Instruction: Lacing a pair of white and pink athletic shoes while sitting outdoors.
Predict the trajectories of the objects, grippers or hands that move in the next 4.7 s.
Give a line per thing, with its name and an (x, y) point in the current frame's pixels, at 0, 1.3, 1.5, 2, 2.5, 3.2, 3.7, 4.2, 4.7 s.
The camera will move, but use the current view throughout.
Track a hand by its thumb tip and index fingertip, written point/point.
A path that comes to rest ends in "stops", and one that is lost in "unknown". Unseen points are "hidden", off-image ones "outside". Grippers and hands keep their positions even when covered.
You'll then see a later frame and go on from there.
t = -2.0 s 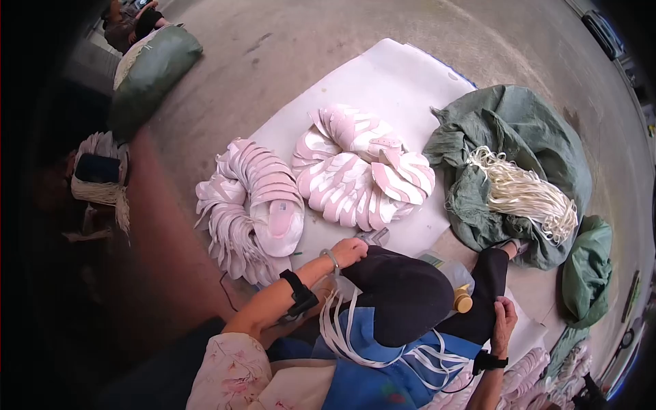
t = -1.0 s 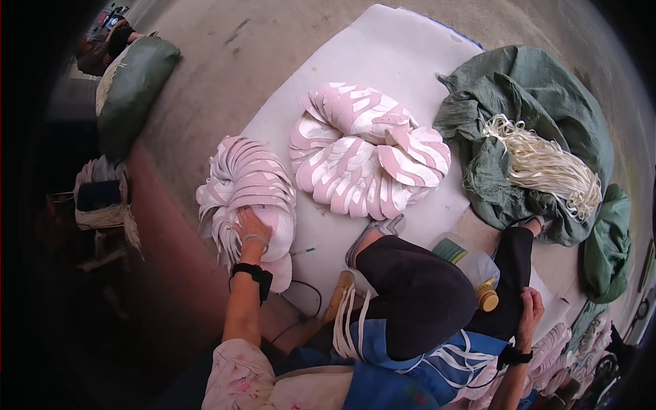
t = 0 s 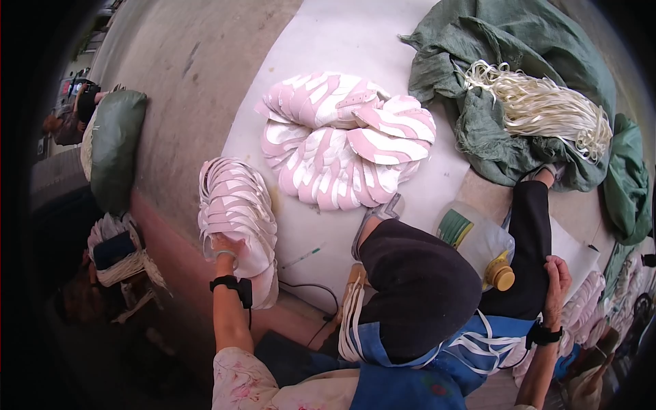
smaller bundle of pink and white shoe uppers: (238, 223) (242, 217) (239, 221) (232, 227) (228, 223) (237, 212) (223, 216) (225, 216) (230, 207)
left hand: (244, 241)/(216, 228) (259, 234)/(229, 228) (252, 249)/(220, 231) (244, 252)/(225, 237) (243, 237)/(227, 230) (215, 243)/(223, 244) (224, 247)/(226, 252) (220, 247)/(224, 251) (237, 240)/(237, 241)
right hand: (552, 262)/(548, 259) (554, 260)/(549, 260) (556, 256)/(550, 255) (569, 249)/(562, 245) (565, 248)/(560, 245) (568, 248)/(563, 246) (562, 238)/(557, 236) (562, 244)/(557, 239) (557, 252)/(554, 244)

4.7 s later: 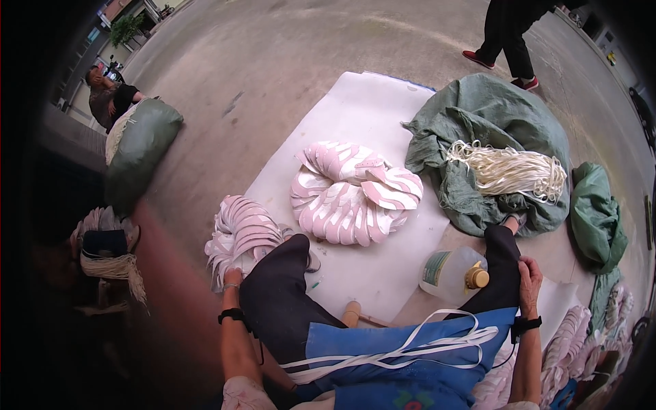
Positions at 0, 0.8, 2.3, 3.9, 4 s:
smaller bundle of pink and white shoe uppers: (243, 236) (253, 251) (261, 257) (248, 265) (248, 265)
left hand: (239, 270)/(238, 271) (236, 278)/(237, 281) (289, 239)/(281, 236) (360, 208)/(355, 219) (350, 200)/(344, 209)
right hand: (523, 263)/(520, 260) (528, 261)/(524, 260) (528, 285)/(524, 284) stops

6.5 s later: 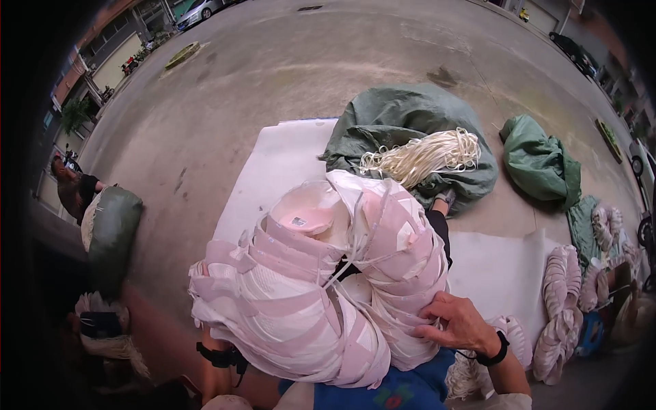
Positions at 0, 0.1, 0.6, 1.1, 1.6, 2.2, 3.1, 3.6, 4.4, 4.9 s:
larger bundle of pink and white shoe uppers: (323, 282) (321, 288) (331, 288) (346, 284) (359, 283) (351, 275) (346, 273) (346, 283) (344, 292) (346, 292)
white tying shoelace: (339, 273) (339, 273) (339, 273) (361, 244) (387, 253) (349, 257) (355, 246) (368, 241) (369, 248) (369, 249)
left hand: (241, 243)/(252, 227) (228, 249)/(239, 235) (188, 235)/(193, 231) (355, 246)/(357, 231) (360, 264)/(362, 253) (341, 254)/(330, 243) (341, 245)/(342, 234) (353, 246)/(362, 239) (352, 251)/(358, 248) (358, 264)/(351, 255)
right hand: (419, 332)/(427, 321) (420, 334)/(428, 321) (375, 250)/(376, 229) (388, 270)/(392, 252) (399, 268)/(401, 252) (351, 254)/(355, 250) (357, 246)/(347, 233) (383, 238)/(376, 231) (386, 249)/(383, 245) (386, 247)/(381, 245)

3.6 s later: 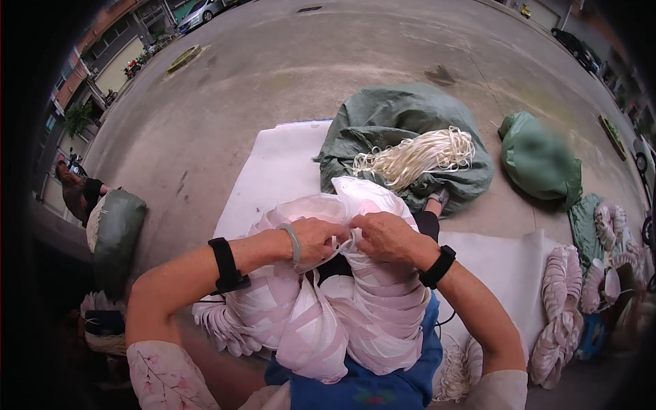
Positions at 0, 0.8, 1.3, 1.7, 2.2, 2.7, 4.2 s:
larger bundle of pink and white shoe uppers: (333, 282) (323, 286) (326, 288) (327, 284) (322, 284) (315, 279) (320, 284)
white tying shoelace: (342, 242) (342, 250) (342, 250) (337, 244) (338, 246) (349, 240) (319, 248)
left hand: (331, 247)/(342, 241) (328, 252)/(335, 248) (334, 265)/(329, 256) (327, 241)/(323, 253) (331, 252)/(330, 248) (340, 260)/(340, 253) (319, 247)/(322, 247)
right hand: (361, 239)/(356, 232) (364, 250)/(362, 246) (364, 248)/(361, 246) (361, 243)/(360, 242) (366, 229)/(356, 234) (392, 206)/(377, 191) (329, 250)/(337, 254)

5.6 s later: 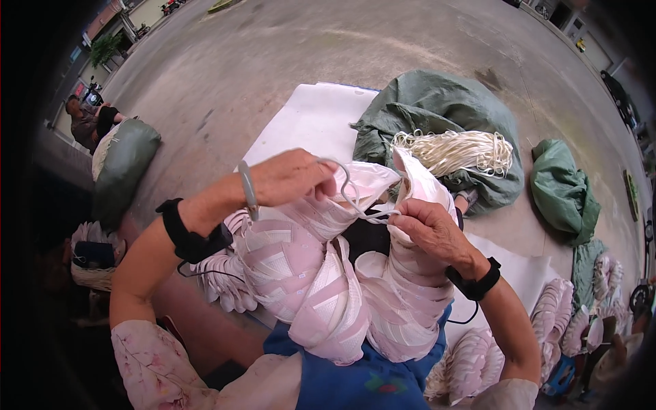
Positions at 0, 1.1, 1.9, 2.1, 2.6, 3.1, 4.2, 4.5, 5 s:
larger bundle of pink and white shoe uppers: (343, 261) (367, 255) (434, 179) (465, 200) (492, 233) (462, 246) (416, 220) (388, 210) (389, 209)
white tying shoelace: (364, 212) (387, 202) (417, 221) (446, 262) (482, 270) (443, 281) (450, 257) (442, 239) (404, 246)
left hand: (331, 168)/(327, 194) (364, 212)/(351, 206) (396, 225)/(374, 216) (428, 273)/(424, 260) (476, 277)/(475, 268) (434, 284)/(430, 281) (444, 248)/(443, 267) (442, 253)/(442, 266) (402, 257)/(409, 274)
right hand: (396, 219)/(394, 226) (413, 210)/(410, 218) (474, 249)/(463, 245) (492, 270)/(482, 268) (504, 288)/(494, 286) (479, 294)/(468, 294) (461, 287)/(455, 289) (459, 275)/(455, 266) (434, 271)/(424, 274)

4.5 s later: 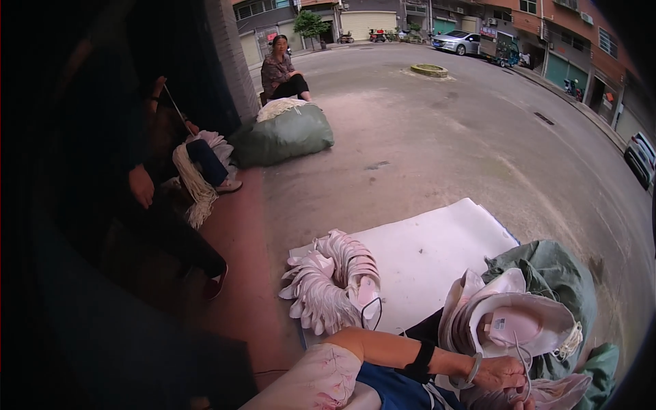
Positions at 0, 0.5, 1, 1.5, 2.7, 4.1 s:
larger bundle of pink and white shoe uppers: (509, 340) (515, 339) (533, 360) (534, 358) (529, 352) (529, 358)
white tying shoelace: (525, 374) (507, 366) (512, 388) (497, 380) (496, 373) (494, 384)
left hand: (524, 380)/(514, 391) (507, 370)/(497, 384) (500, 407)/(500, 401) (503, 392)/(500, 395) (496, 386)/(495, 383) (493, 384)/(498, 377)
right hand: (515, 403)/(515, 397) (510, 390)/(502, 390) (514, 406)/(515, 400) (502, 395)/(511, 379) (492, 395)/(505, 385) (493, 391)/(495, 390)

